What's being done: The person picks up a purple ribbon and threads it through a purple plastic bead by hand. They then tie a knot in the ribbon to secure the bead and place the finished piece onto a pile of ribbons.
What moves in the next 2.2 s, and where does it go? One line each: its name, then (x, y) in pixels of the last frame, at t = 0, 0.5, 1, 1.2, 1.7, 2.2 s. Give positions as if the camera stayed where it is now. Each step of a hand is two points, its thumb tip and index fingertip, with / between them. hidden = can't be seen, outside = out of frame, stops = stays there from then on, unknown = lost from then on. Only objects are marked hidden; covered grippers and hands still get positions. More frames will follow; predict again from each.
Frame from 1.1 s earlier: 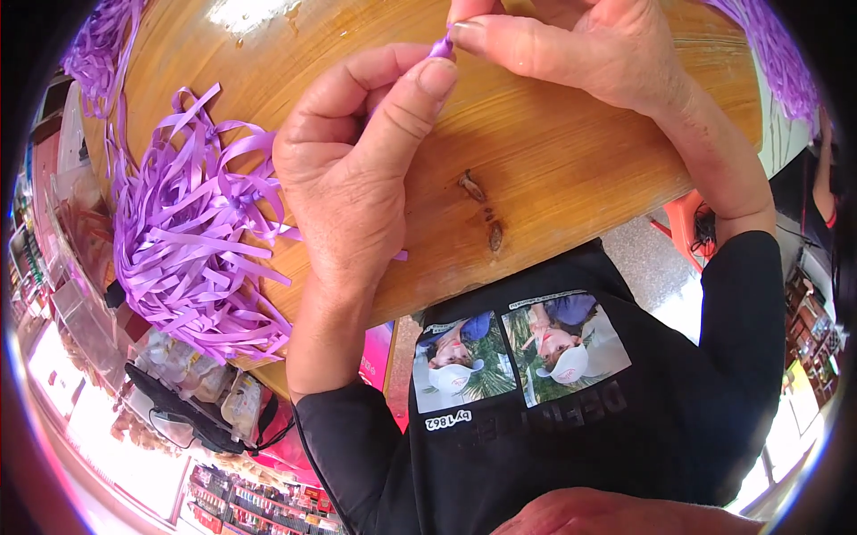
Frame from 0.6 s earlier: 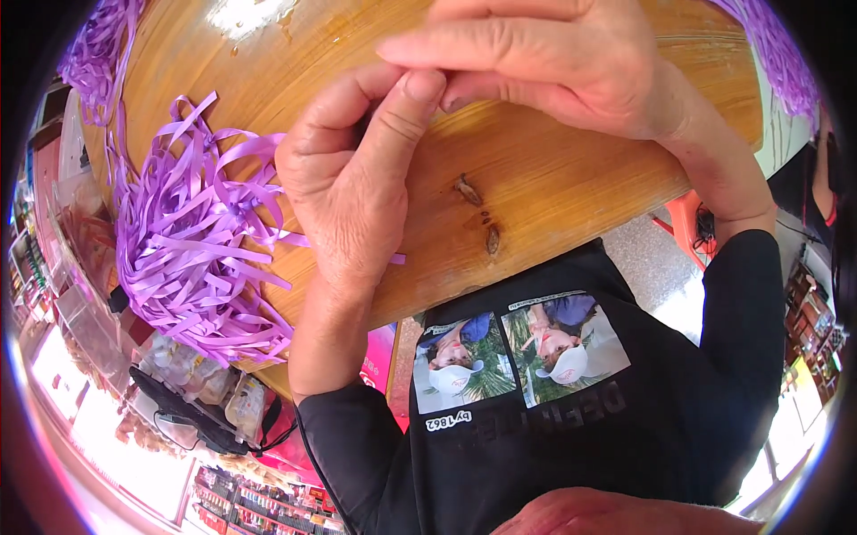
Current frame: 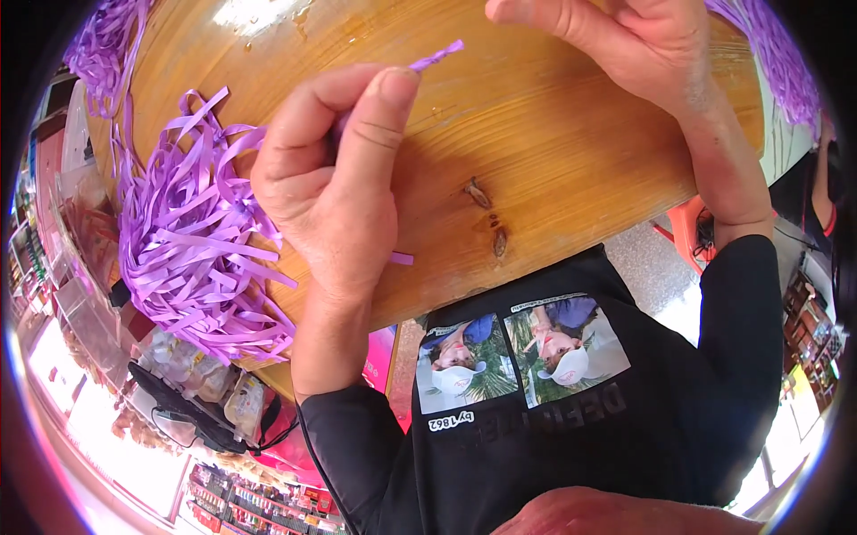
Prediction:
purple satin ribbon: (431, 59) (463, 67) (251, 98) (238, 115) (375, 222) (348, 92)
small purple plastic bead: hidden hidden (235, 114) (222, 129) hidden hidden
left hand: (369, 75)/(372, 65) (436, 84)/(428, 75) (232, 122)/(224, 103) (226, 137)/(215, 118) (387, 154)/(380, 141) (217, 235)/(204, 233)
right hand: (558, 13)/outside (516, 57)/(490, 28) unknown

